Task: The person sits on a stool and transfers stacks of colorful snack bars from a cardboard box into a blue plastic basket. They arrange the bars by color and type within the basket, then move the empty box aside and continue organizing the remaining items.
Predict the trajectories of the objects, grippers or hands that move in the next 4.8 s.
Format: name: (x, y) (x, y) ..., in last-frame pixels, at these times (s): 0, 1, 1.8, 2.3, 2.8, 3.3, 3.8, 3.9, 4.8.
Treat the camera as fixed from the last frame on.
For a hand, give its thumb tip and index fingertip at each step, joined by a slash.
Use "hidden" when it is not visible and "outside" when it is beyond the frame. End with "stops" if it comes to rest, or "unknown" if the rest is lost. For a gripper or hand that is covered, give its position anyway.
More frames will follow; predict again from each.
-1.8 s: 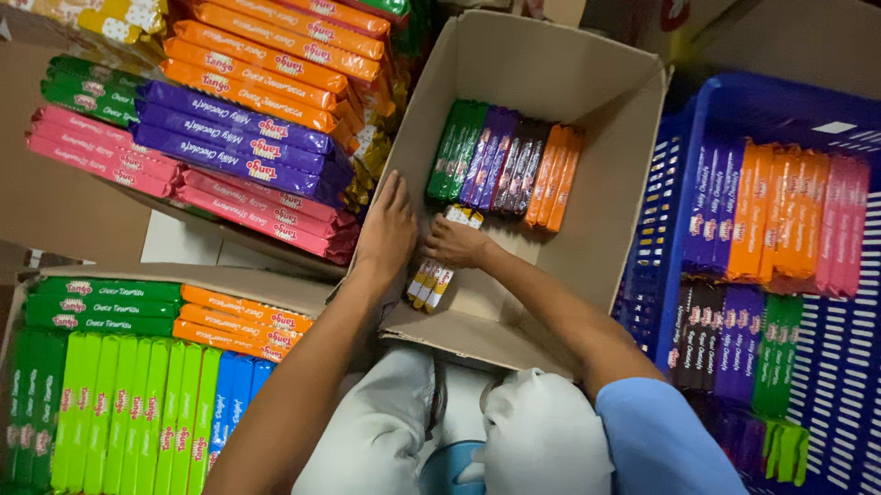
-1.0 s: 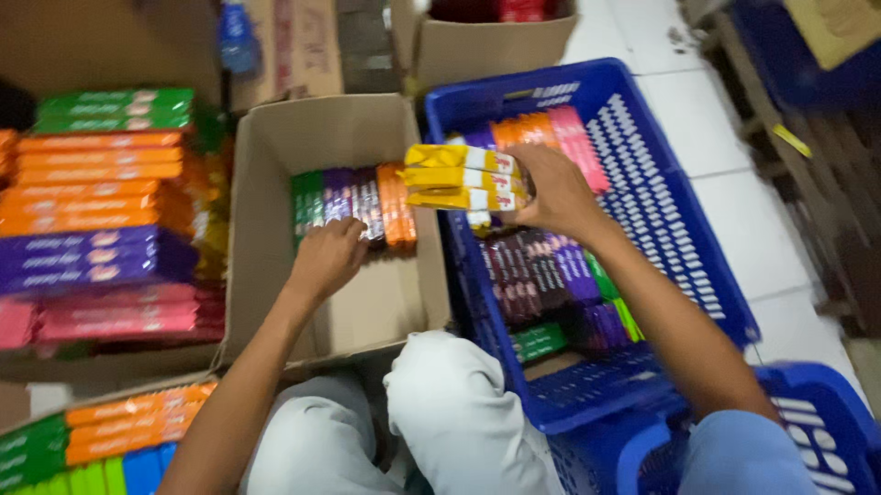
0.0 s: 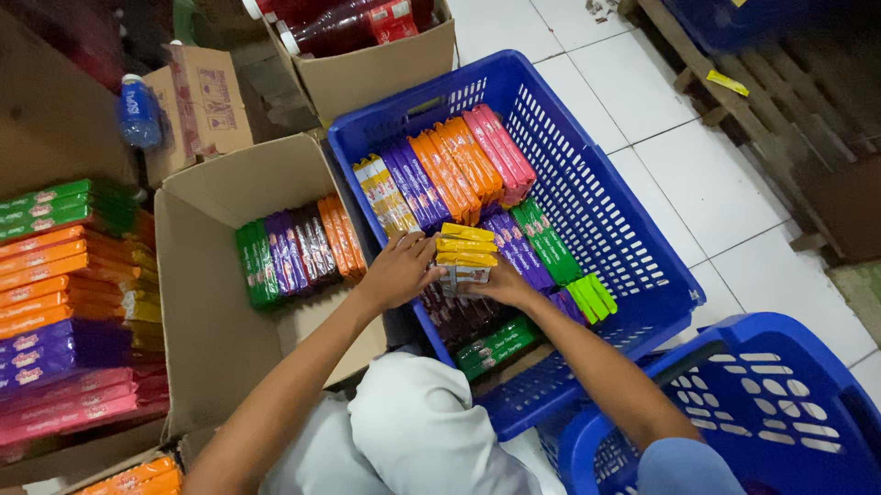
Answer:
stack of yellow and white snack bars: (465, 256) (437, 293) stops
stack of orange snack bars: (341, 237) (341, 237) (341, 237) (341, 237) (341, 237) (341, 237) (341, 237) (341, 237) (321, 240)
left hand: (445, 276)/(438, 245) (377, 298)/(383, 255) (385, 293)/(401, 259) (385, 298)/(401, 260) (383, 299)/(397, 262) (381, 297)/(393, 260) (274, 307)/(266, 298) (257, 316)/(248, 303) (221, 325)/(210, 295)
right hand: (453, 297)/(455, 263) (428, 312)/(446, 275) (442, 335)/(446, 281) (469, 361)/(443, 290) (454, 323)/(431, 287) (462, 352)/(433, 292) (387, 279)/(378, 243) (328, 281)/(324, 256) (321, 294)/(331, 273)

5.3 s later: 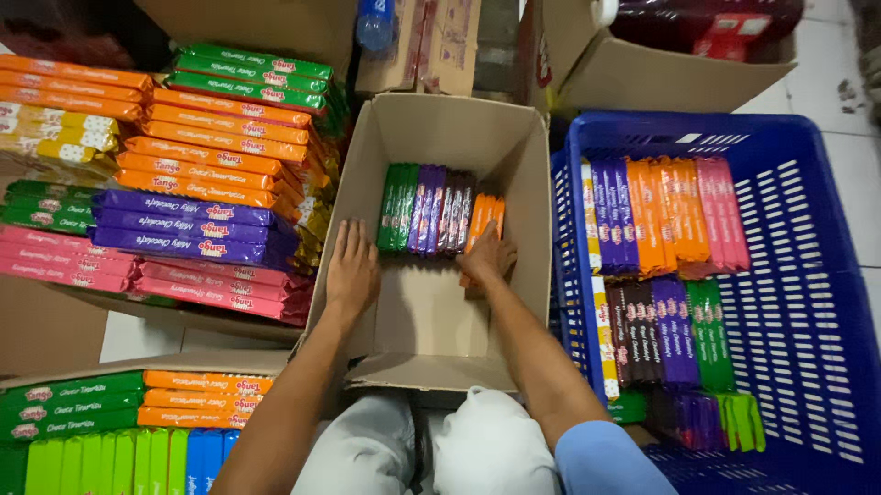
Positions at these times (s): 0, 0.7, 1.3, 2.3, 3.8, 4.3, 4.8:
stack of orange snack bars: (483, 230) (594, 273) (655, 336) (644, 335) stops
stack of dark brown snack bars: (456, 212) (456, 212) (456, 212) (456, 212) (473, 221) (479, 233) (729, 335)
left hand: (373, 274)/(370, 254) (484, 299)/(488, 284) (579, 331)/(614, 322) (544, 318)/(590, 313) (381, 281)/(378, 271) (408, 276)/(397, 272) (539, 317)/(566, 294)
right hand: (459, 265)/(496, 228) (668, 314)/(657, 269) (671, 389)/(690, 352) (673, 349)/(679, 327) (454, 264)/(497, 245) (473, 247)/(495, 242) (776, 387)/(763, 340)

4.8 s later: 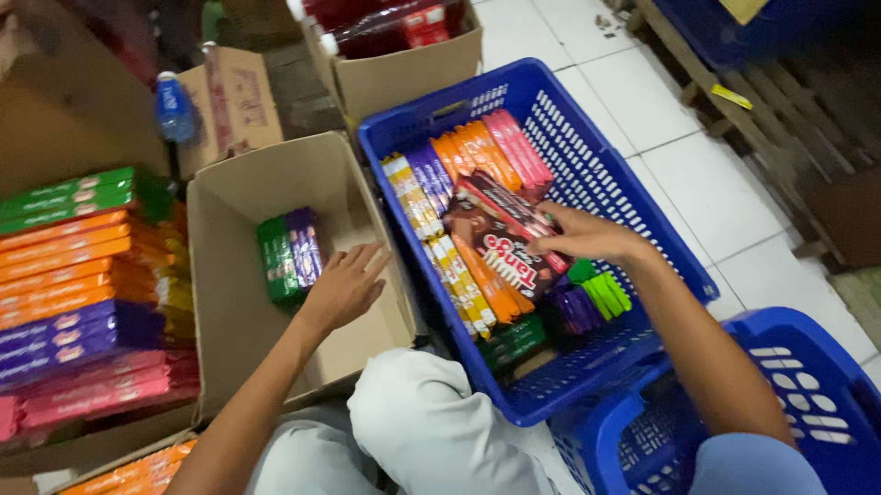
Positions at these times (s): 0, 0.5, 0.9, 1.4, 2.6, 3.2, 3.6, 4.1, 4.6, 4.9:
stack of dark brown snack bars: (505, 237) (523, 245) (521, 254) (516, 246) stops
stack of purple snack bars: (304, 247) (304, 247) (304, 247) (304, 247) (307, 243) (324, 258) (330, 259) (499, 217) (553, 226) (544, 235)
left hand: (380, 291)/(390, 263) (409, 296)/(444, 269) (415, 289)/(445, 268) (361, 289)/(368, 266) (256, 312)/(245, 304) (249, 312)/(241, 304) (252, 309)/(248, 303) (364, 280)/(365, 260) (410, 291)/(446, 265) (405, 289)/(440, 268)
right hand: (526, 256)/(524, 229) (525, 276)/(541, 253) (530, 271)/(540, 266) (522, 245)/(522, 242) (288, 279)/(318, 268) (313, 289)/(342, 262) (302, 276)/(330, 272) (517, 241)/(513, 218) (559, 261)/(579, 235) (556, 243)/(562, 241)

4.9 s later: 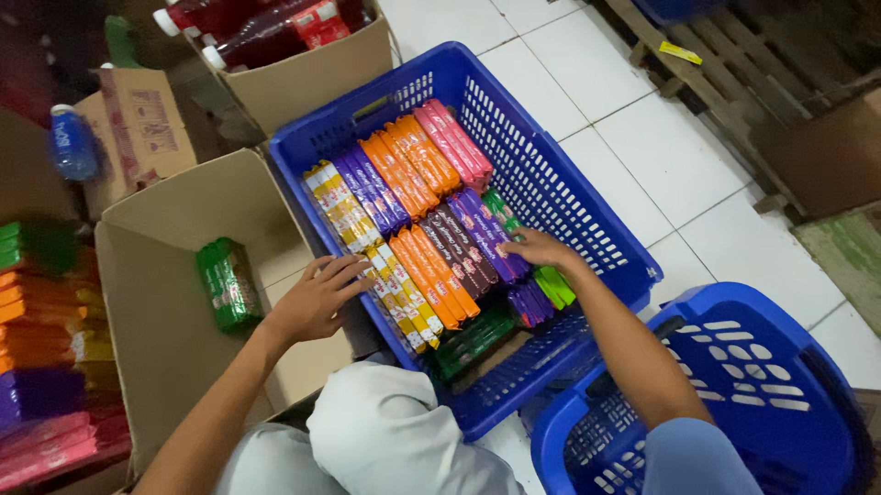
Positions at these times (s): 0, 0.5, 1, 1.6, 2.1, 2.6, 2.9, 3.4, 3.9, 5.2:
stack of dark green snack bars: (230, 285) (230, 285) (230, 285) (230, 285) (228, 283) (244, 294) (253, 283) (415, 216) (522, 206) (512, 211)
left hand: (337, 320)/(371, 293) (344, 316)/(374, 292) (258, 331)/(259, 316) (173, 356)/(169, 345) (174, 365)/(165, 351) (171, 367)/(162, 354) (172, 359)/(167, 347) (303, 303)/(303, 280) (379, 306)/(374, 287) (279, 310)/(282, 293)
right hand: (496, 246)/(507, 240) (495, 248)/(498, 231) (421, 255)/(437, 265) (211, 335)/(242, 297) (204, 336)/(238, 301) (221, 339)/(258, 298) (211, 303)/(251, 287) (433, 247)/(424, 226) (524, 246)/(544, 213) (491, 217)/(487, 207)

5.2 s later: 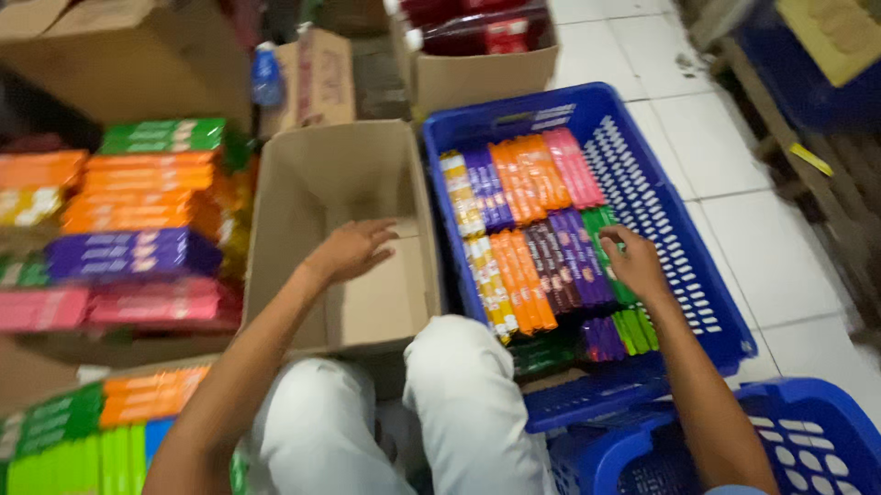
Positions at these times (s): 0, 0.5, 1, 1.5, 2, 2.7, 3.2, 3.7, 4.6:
open plain cardboard box: (344, 238) (344, 238) (350, 233) (345, 213) (334, 208) (349, 217) (339, 200) (338, 193) (353, 200)
left hand: (394, 258)/(398, 246) (306, 319)/(311, 315) (274, 299)/(254, 296) (274, 311)/(261, 295) (257, 322)/(251, 303) (278, 304)/(273, 289) (291, 314)/(278, 281) (304, 294)/(280, 276) (305, 363)/(295, 355)
right hand: (600, 246)/(598, 236) (449, 287)/(441, 275) (417, 248)/(418, 227) (395, 272)/(413, 226) (370, 312)/(406, 270) (409, 294)/(432, 265) (428, 279)/(424, 249) (441, 269)/(439, 239) (451, 251)/(447, 223)

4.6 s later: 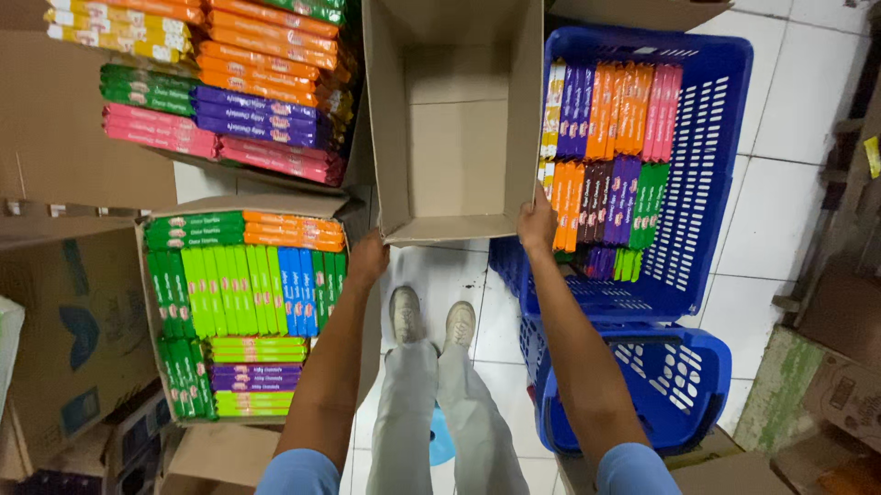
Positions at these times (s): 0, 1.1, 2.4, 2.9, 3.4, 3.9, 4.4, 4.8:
open plain cardboard box: (454, 117) (462, 101) outside outside (815, 186) (805, 209) stops
left hand: (393, 247)/(385, 238) (381, 222)/(383, 230) outside/(877, 302) (868, 268)/(853, 273) (748, 253)/(736, 249) (720, 277)/(723, 265) (578, 336)/(574, 334) (428, 408)/(429, 406)
right hand: (529, 207)/(533, 177) (542, 241)/(545, 206) outside outside (868, 269)/outside (741, 287)/(749, 283) (638, 351)/(641, 333) (487, 408)/(483, 393)

